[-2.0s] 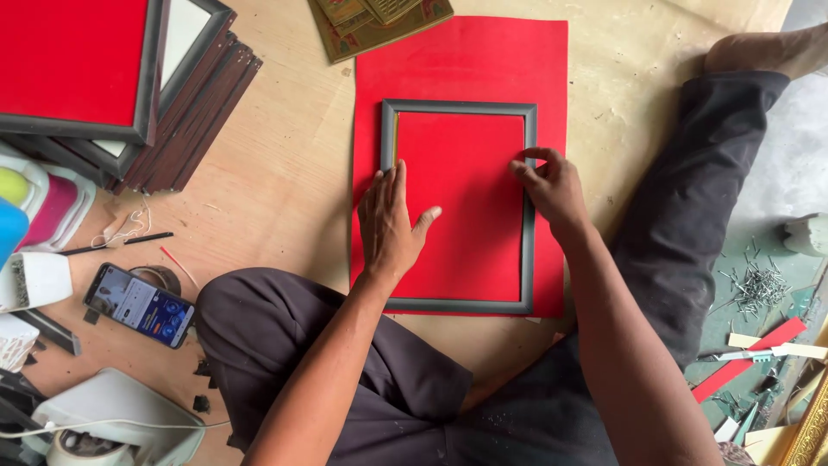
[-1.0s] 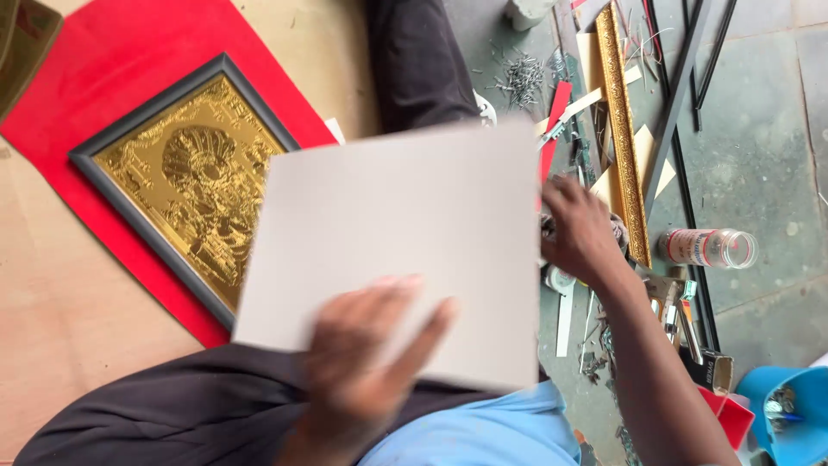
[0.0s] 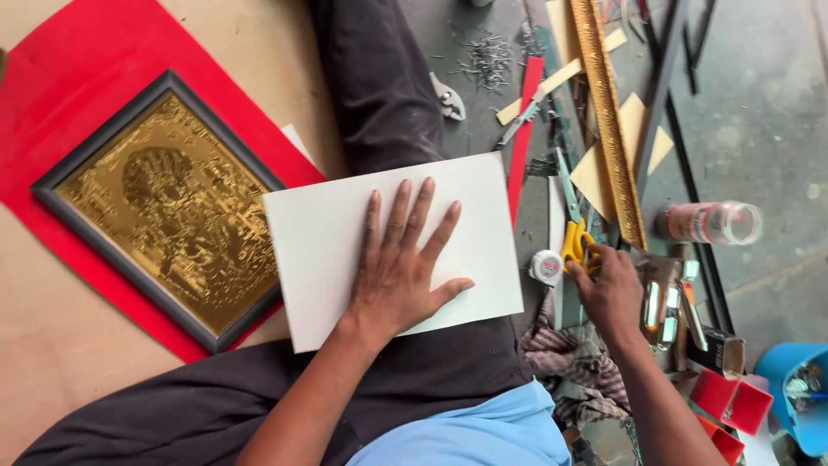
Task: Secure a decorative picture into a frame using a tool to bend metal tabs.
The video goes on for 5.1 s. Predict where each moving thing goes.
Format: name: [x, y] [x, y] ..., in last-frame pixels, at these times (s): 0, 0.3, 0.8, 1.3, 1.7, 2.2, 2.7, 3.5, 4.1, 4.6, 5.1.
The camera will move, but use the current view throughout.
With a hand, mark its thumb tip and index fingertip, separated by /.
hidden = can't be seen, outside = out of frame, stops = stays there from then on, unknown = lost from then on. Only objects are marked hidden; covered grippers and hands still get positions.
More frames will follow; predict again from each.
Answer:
red backing board with white reverse: [395, 250] [393, 255] [379, 245] [380, 248] [379, 248] [383, 248] [378, 250] stops
yellow-handled scissors: [576, 239] [582, 256] [556, 361] [547, 358] [542, 350] [540, 351] [528, 317] [517, 283] [521, 275] [516, 268] [509, 233]
left hand: [470, 285]/[455, 203] [479, 281]/[451, 190] [482, 262]/[440, 170] [481, 262]/[437, 170] [478, 262]/[436, 170] [478, 262]/[436, 171] [472, 267]/[434, 173] [468, 274]/[436, 177] stops
right hand: [571, 265]/[589, 249] [586, 283]/[594, 267] [564, 410]/[540, 377] [554, 401]/[534, 381] [546, 397]/[530, 377] [539, 403]/[531, 386] [522, 367]/[514, 350] [510, 328]/[506, 321] [508, 303]/[497, 280] [503, 298]/[500, 285] [505, 278]/[492, 251]

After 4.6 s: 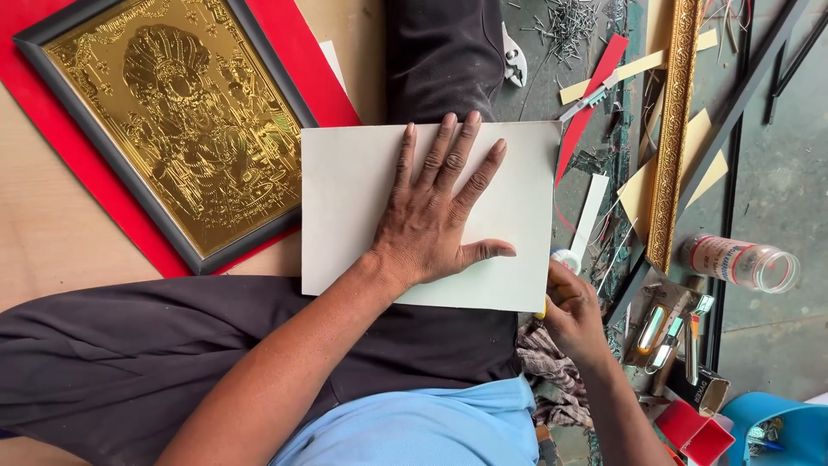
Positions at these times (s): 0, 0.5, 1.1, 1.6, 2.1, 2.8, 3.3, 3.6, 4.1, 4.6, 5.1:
red backing board with white reverse: [427, 215] [426, 214] [438, 220] [460, 249] [339, 195] [127, 101] [127, 95] [143, 97] [153, 114] stops
yellow-handled scissors: [546, 265] [552, 229] [564, 238] hidden hidden hidden hidden hidden hidden hidden hidden
left hand: [513, 258]/[501, 145] [511, 261]/[505, 147] [521, 266]/[519, 156] [518, 283]/[524, 183] [130, 177]/[29, 143] [150, 200]/[62, 132] [174, 202]/[63, 131] [175, 207]/[61, 129] [170, 209]/[89, 126] [171, 200]/[94, 130] [240, 42]/outside
right hand: [526, 292]/[522, 278] [536, 273]/[525, 241] [549, 279]/[561, 264] [578, 246]/[555, 232] unknown

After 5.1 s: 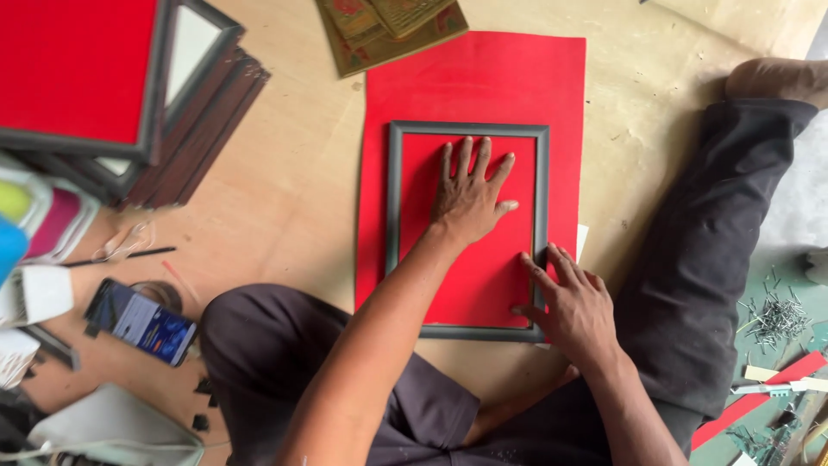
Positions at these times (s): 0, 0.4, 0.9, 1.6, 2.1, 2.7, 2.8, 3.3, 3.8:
small metal nail: hidden hidden hidden [822, 379] [821, 346] [649, 247] [624, 233] [504, 164] [500, 166]
left hand: [516, 206]/[510, 153] [521, 192]/[513, 144] [514, 184]/[510, 157] [501, 184]/[502, 159] [513, 181]/[514, 155] [505, 174]/[497, 133] [500, 167]/[492, 140] [499, 156]/[493, 141] [507, 163]/[496, 141]
right hand: [515, 309]/[523, 253] [569, 287]/[577, 249] [800, 334]/[823, 330] [809, 359]/[807, 349] outside [677, 236]/[687, 238] [583, 217]/[589, 215] [502, 172]/[509, 168] [693, 221]/[689, 210]

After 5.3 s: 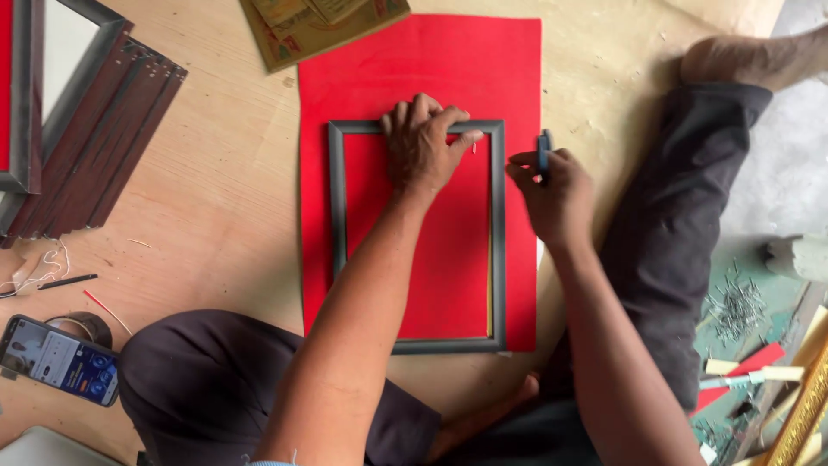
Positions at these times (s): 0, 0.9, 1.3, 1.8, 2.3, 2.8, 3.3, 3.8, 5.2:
pliers with dark blue handles: [543, 158] [502, 136] [569, 78] [499, 101] [486, 96] [486, 94] [645, 191] [818, 356] [446, 205]
left hand: [479, 138]/[461, 119] [476, 130]/[459, 115] [476, 132]/[460, 112] [473, 126]/[458, 112] [471, 125]/[458, 111] [467, 128]/[458, 117] [459, 143]/[458, 121] [381, 150]/[370, 130] [383, 151]/[376, 132]
right hand: [515, 169]/[519, 161] [473, 143]/[485, 143] [542, 74]/[533, 47] [497, 110]/[525, 42] [485, 141]/[518, 39] [478, 127]/[495, 49] [722, 185]/[734, 115] [778, 339]/[816, 328] [393, 155]/[415, 166]

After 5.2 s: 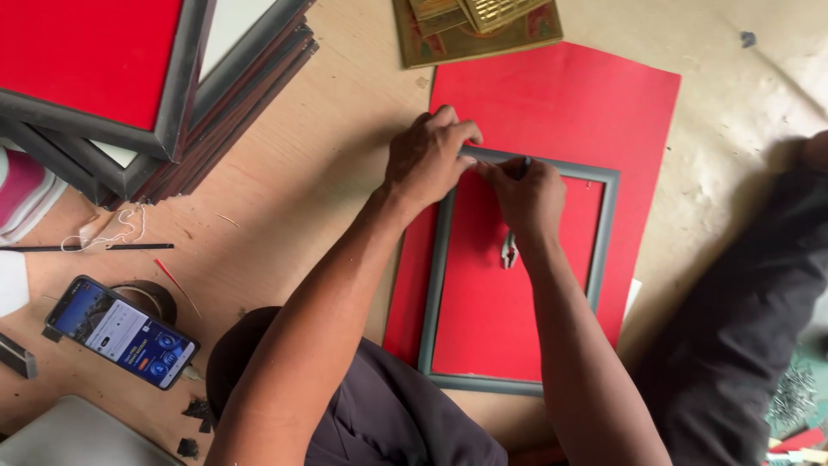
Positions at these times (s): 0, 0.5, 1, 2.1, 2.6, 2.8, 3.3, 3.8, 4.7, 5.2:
pliers with dark blue handles: [514, 227] [527, 235] [525, 234] [499, 242] [552, 169] [526, 131] [507, 136] [501, 142] outside [790, 419]
left hand: [473, 160]/[473, 140] [477, 175]/[471, 144] [485, 165]/[476, 146] [471, 169]/[460, 149] [473, 169]/[463, 150] [478, 169]/[466, 153] [477, 164]/[470, 147] [477, 171]/[468, 151] [487, 174]/[486, 158] [503, 183]/[520, 165]
right hand: [482, 166]/[500, 182] [509, 179]/[507, 180] [505, 180]/[503, 180] [469, 180]/[493, 185] [550, 146]/[542, 112] [559, 124]/[549, 96] [522, 173]/[543, 91] [492, 187]/[535, 96] outside [777, 415]/[776, 411]

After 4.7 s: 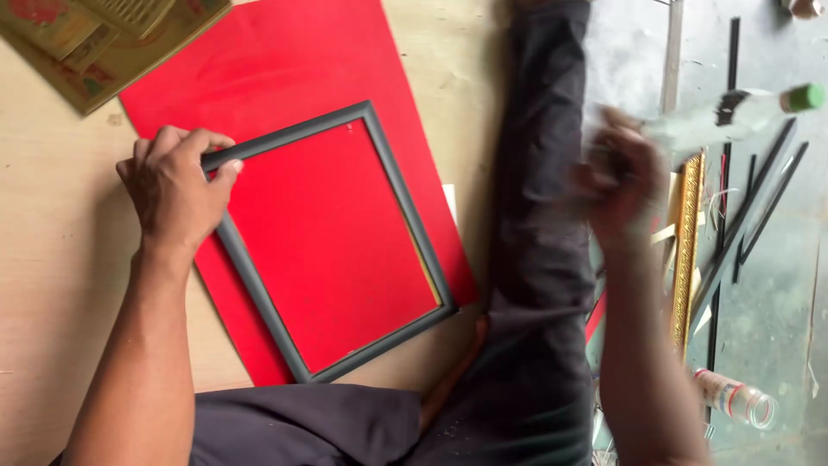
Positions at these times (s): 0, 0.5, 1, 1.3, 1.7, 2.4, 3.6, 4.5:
pliers with dark blue handles: [602, 181] [628, 213] [639, 216] [624, 209] [634, 211] [316, 142] [274, 85] [212, 128]
small metal nail: hidden hidden hidden hidden [613, 209] [291, 169] hidden [249, 168]
left hand: [241, 168]/[226, 155] [258, 168]/[259, 143] [274, 172]/[271, 154] [277, 173]/[276, 155] [275, 169]/[274, 152] [262, 168]/[241, 125] [261, 163]/[230, 133] [239, 151]/[225, 150]
right hand: [619, 138]/[596, 130] [619, 216]/[617, 213] [625, 213]/[624, 213] [602, 213]/[616, 205] [615, 213]/[615, 213] [303, 163]/[310, 157] [265, 59]/[227, 50] [243, 165]/[203, 66]

